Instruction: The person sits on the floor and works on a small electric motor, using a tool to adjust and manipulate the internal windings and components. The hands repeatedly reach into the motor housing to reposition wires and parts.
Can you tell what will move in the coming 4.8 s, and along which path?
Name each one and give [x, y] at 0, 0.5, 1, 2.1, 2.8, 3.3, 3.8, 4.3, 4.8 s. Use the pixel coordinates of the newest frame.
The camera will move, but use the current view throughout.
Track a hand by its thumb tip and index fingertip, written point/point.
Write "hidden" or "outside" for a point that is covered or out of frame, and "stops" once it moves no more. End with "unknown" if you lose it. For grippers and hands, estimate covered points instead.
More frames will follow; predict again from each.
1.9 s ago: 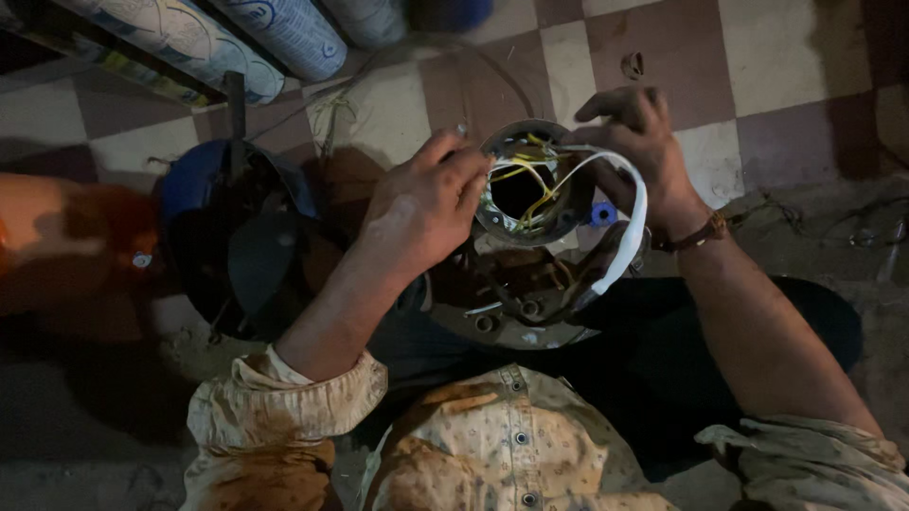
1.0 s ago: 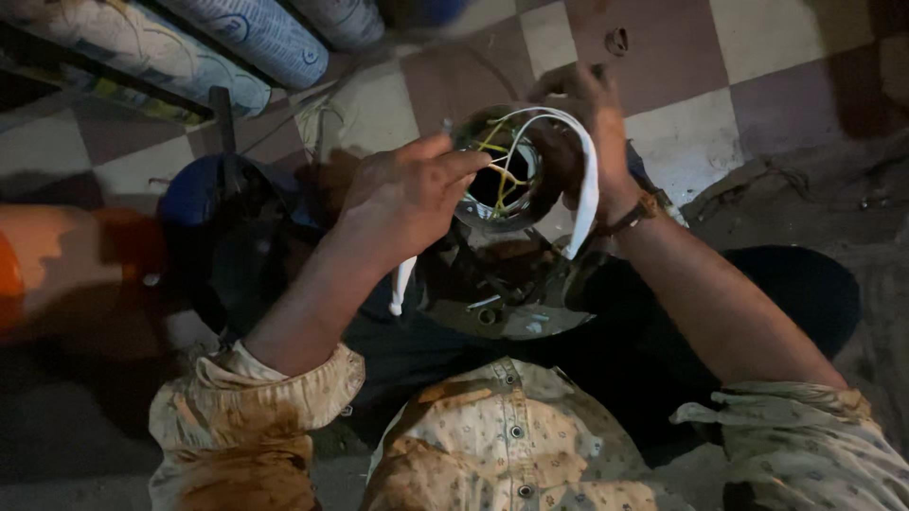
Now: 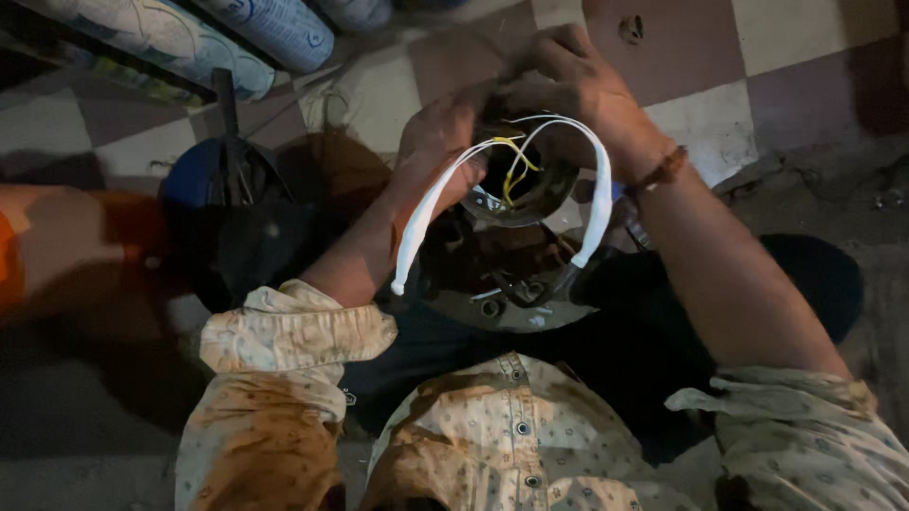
white-taped wire lead with black cable: [415, 230] [415, 230] [415, 230] [415, 230] [398, 218] [420, 225] [435, 238] [458, 241] [460, 243]
white-taped wire lead with black cable: [599, 213] [595, 215] [595, 216] [574, 226] [557, 237] [570, 236] [588, 246] [593, 246] [563, 246]
left hand: [475, 151]/[476, 117] [504, 132]/[489, 75] [511, 118]/[505, 83] [508, 154]/[519, 124] [501, 155]/[503, 106] [489, 173]/[484, 100] [456, 198]/[475, 168] [467, 202]/[477, 181] [465, 195]/[485, 172]
right hand: [521, 120]/[505, 100] [537, 144]/[528, 116] [561, 118]/[568, 112] [554, 123]/[548, 119] [529, 134]/[528, 128] [524, 154]/[506, 112] [539, 160]/[522, 127] [547, 146]/[519, 117] [528, 142]/[528, 129]

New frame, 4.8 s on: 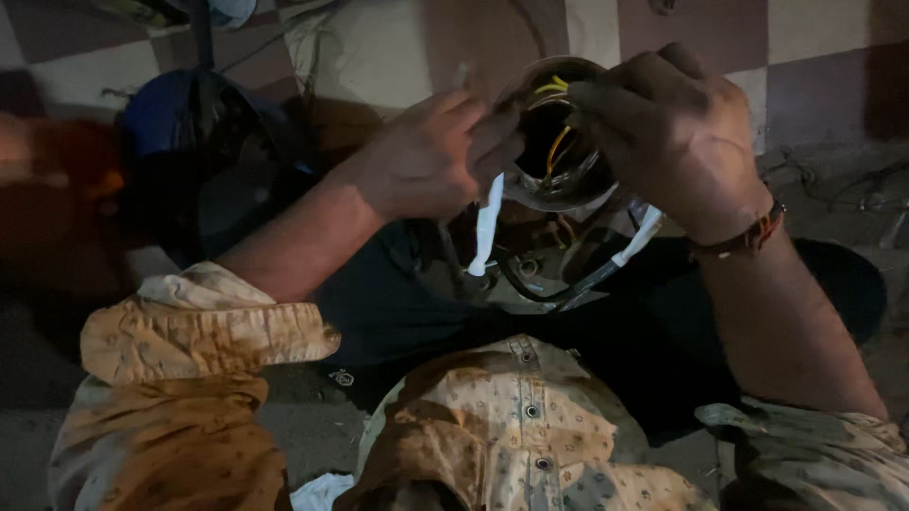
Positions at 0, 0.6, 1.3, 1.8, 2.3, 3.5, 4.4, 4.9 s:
white-taped wire lead with black cable: [489, 216] [499, 222] [521, 196] [510, 175] [506, 165] [504, 177] [501, 184] [502, 201]
white-taped wire lead with black cable: [648, 227] [648, 224] [646, 237] [644, 229] [629, 249] stops
left hand: [495, 163]/[522, 138] [500, 161]/[530, 136] [498, 158]/[519, 140] [471, 177]/[520, 167] [497, 194]/[516, 176] [494, 203]/[520, 183] [482, 203]/[514, 197] [496, 221]/[522, 206]
right hand: [581, 108]/[584, 92] [574, 104]/[580, 82] [551, 86]/[565, 68] [585, 88]/[598, 70] [588, 186]/[582, 137] [603, 131]/[603, 109] [559, 96]/[565, 80] [571, 116]/[583, 95]

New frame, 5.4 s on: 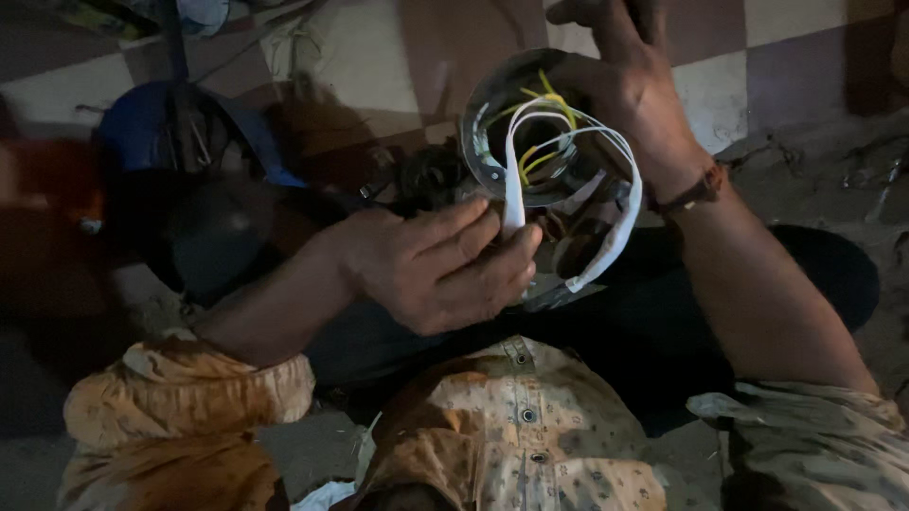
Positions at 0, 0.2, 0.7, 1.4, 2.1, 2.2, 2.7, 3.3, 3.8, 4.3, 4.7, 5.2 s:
cylindrical metal motor housing with windings: [538, 128] [539, 120] [535, 116] [541, 115] [552, 124] [546, 128] [539, 133] [548, 139] [576, 104] stops
white-taped wire lead with black cable: [514, 210] [524, 219] [492, 193] [492, 182] [496, 195] [495, 196] [504, 169] [506, 177] [499, 167] [503, 157] [505, 161] [514, 158]
white-taped wire lead with black cable: [616, 241] [616, 241] [616, 241] [616, 241] [616, 241] [660, 212] [650, 232] [651, 233] [668, 204] stops
left hand: [511, 284]/[524, 258] [513, 287]/[543, 273] [500, 261]/[522, 238] [482, 235]/[511, 221] [493, 230]/[517, 221] [488, 230]/[512, 219] [493, 202]/[516, 175] [485, 163]/[490, 160] [489, 178]/[505, 157] [488, 183]/[503, 154] [485, 190]/[506, 139] [513, 189]/[512, 121]
right hand: [535, 81]/[535, 68] [526, 83]/[525, 57] [517, 81]/[523, 64] [532, 89]/[536, 54] [565, 97]/[565, 57] [547, 95]/[548, 71] [553, 74]/[549, 65] [551, 68]/[561, 50] [530, 247]/[539, 213] [514, 233]/[518, 193] [527, 210]/[523, 186] [543, 216]/[554, 215]

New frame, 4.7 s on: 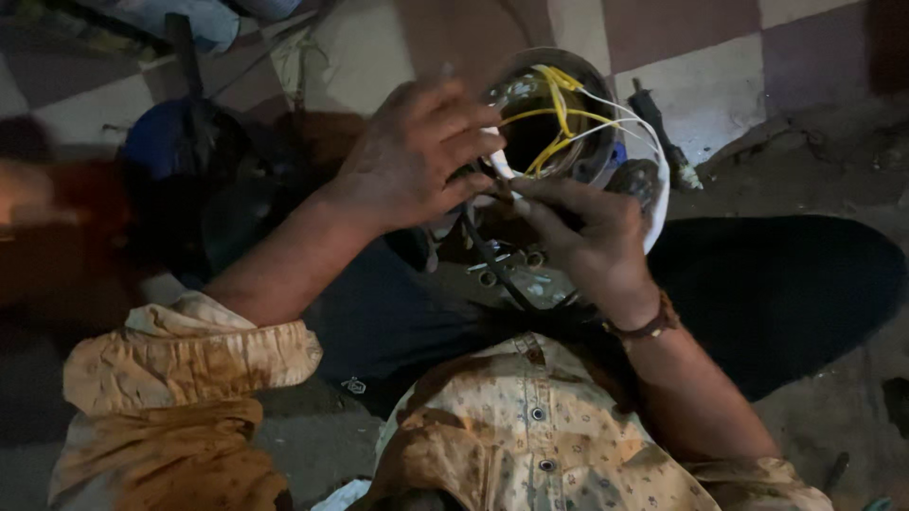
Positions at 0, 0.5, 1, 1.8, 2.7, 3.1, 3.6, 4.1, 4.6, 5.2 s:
white-taped wire lead with black cable: [498, 160] [501, 157] [495, 165] [430, 163] [421, 113] [419, 111] [433, 101] [431, 88] [432, 120] [432, 120]
white-taped wire lead with black cable: [660, 207] [660, 207] [660, 207] [660, 207] [660, 207] [660, 207] [660, 207] [660, 207] [659, 212] [698, 202]
left hand: [482, 190]/[499, 138] [505, 190]/[500, 121] [511, 171]/[520, 172] [404, 155]/[427, 205] [405, 66]/[501, 53] [386, 80]/[469, 101] [403, 72]/[488, 86] [387, 30]/[452, 87] [683, 154]/[701, 99] [733, 137]/[657, 146]
right hand: [521, 209]/[516, 185] [539, 215]/[551, 214] [536, 252]/[548, 245] [485, 153]/[471, 115] [490, 104]/[513, 79] [475, 118]/[488, 91] [508, 115]/[491, 64] [516, 123]/[517, 100] [627, 248]/[607, 236] [659, 222]/[617, 241]

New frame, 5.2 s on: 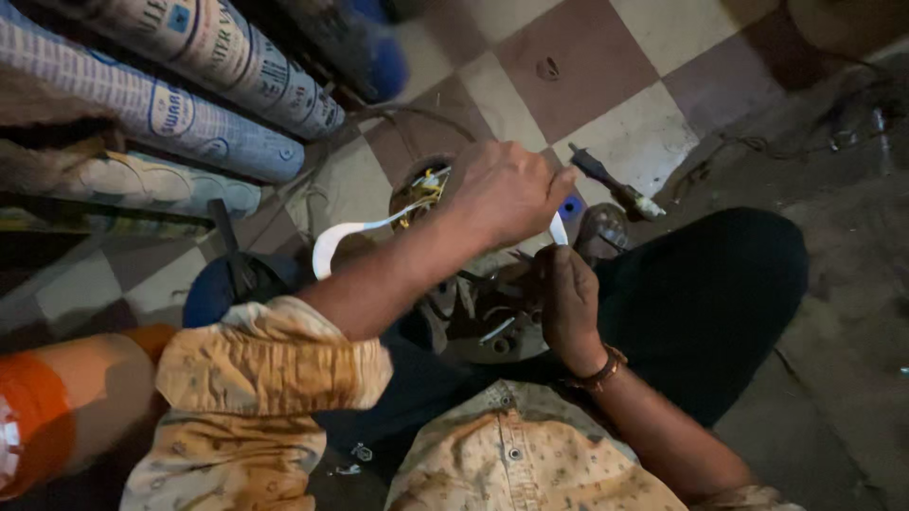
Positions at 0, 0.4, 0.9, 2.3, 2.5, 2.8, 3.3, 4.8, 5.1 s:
cylindrical metal motor housing with windings: [430, 199] [430, 199] [430, 199] [430, 199] [430, 199] [430, 199] [430, 199] [431, 221] [428, 224]
white-taped wire lead with black cable: [327, 243] [327, 243] [327, 243] [327, 243] [327, 243] [327, 243] [327, 243] [395, 272] [408, 267]
white-taped wire lead with black cable: [558, 230] [532, 233] [541, 228] [546, 220] [552, 213] [553, 207] [535, 181] hidden hidden
left hand: [576, 170]/[531, 191] [575, 140]/[545, 178] [572, 177]/[517, 211] [512, 220]/[500, 211] [514, 215]/[512, 207] [516, 218]/[513, 213] [440, 195]/[420, 159] [383, 245]/[384, 236] [387, 241]/[394, 216]
right hand: [560, 250]/[535, 274] [519, 237]/[496, 256] [551, 230]/[523, 228] [615, 158]/[492, 170] [622, 147]/[522, 190] [619, 167]/[540, 205] [563, 177]/[540, 178] [448, 183]/[438, 184] [413, 182]/[398, 185]

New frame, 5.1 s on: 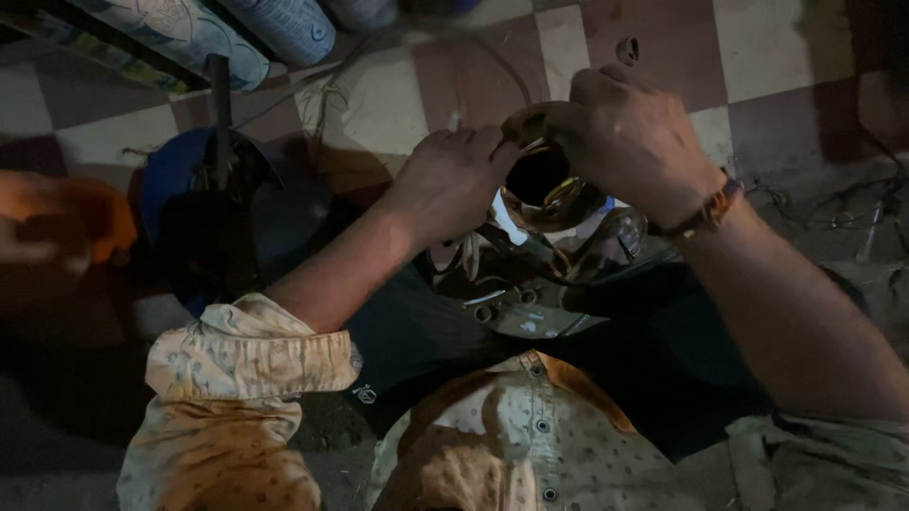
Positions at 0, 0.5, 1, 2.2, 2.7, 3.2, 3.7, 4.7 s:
cylindrical metal motor housing with windings: [547, 170] [547, 169] [548, 174] [554, 160] [548, 156] [552, 150] [553, 152] [556, 172]
left hand: [486, 175]/[505, 152] [471, 211]/[506, 190] [482, 206]/[499, 196] [520, 156]/[526, 85] [513, 138]/[542, 86] [532, 127]/[526, 124] [524, 130]/[526, 126] [548, 95]/[578, 71]
right hand: [555, 121]/[535, 119] [544, 120]/[549, 101] [560, 120]/[563, 110] [547, 244]/[548, 220] [615, 174]/[630, 182] [587, 141]/[600, 122] [578, 154]/[584, 128] [576, 153]/[597, 111]

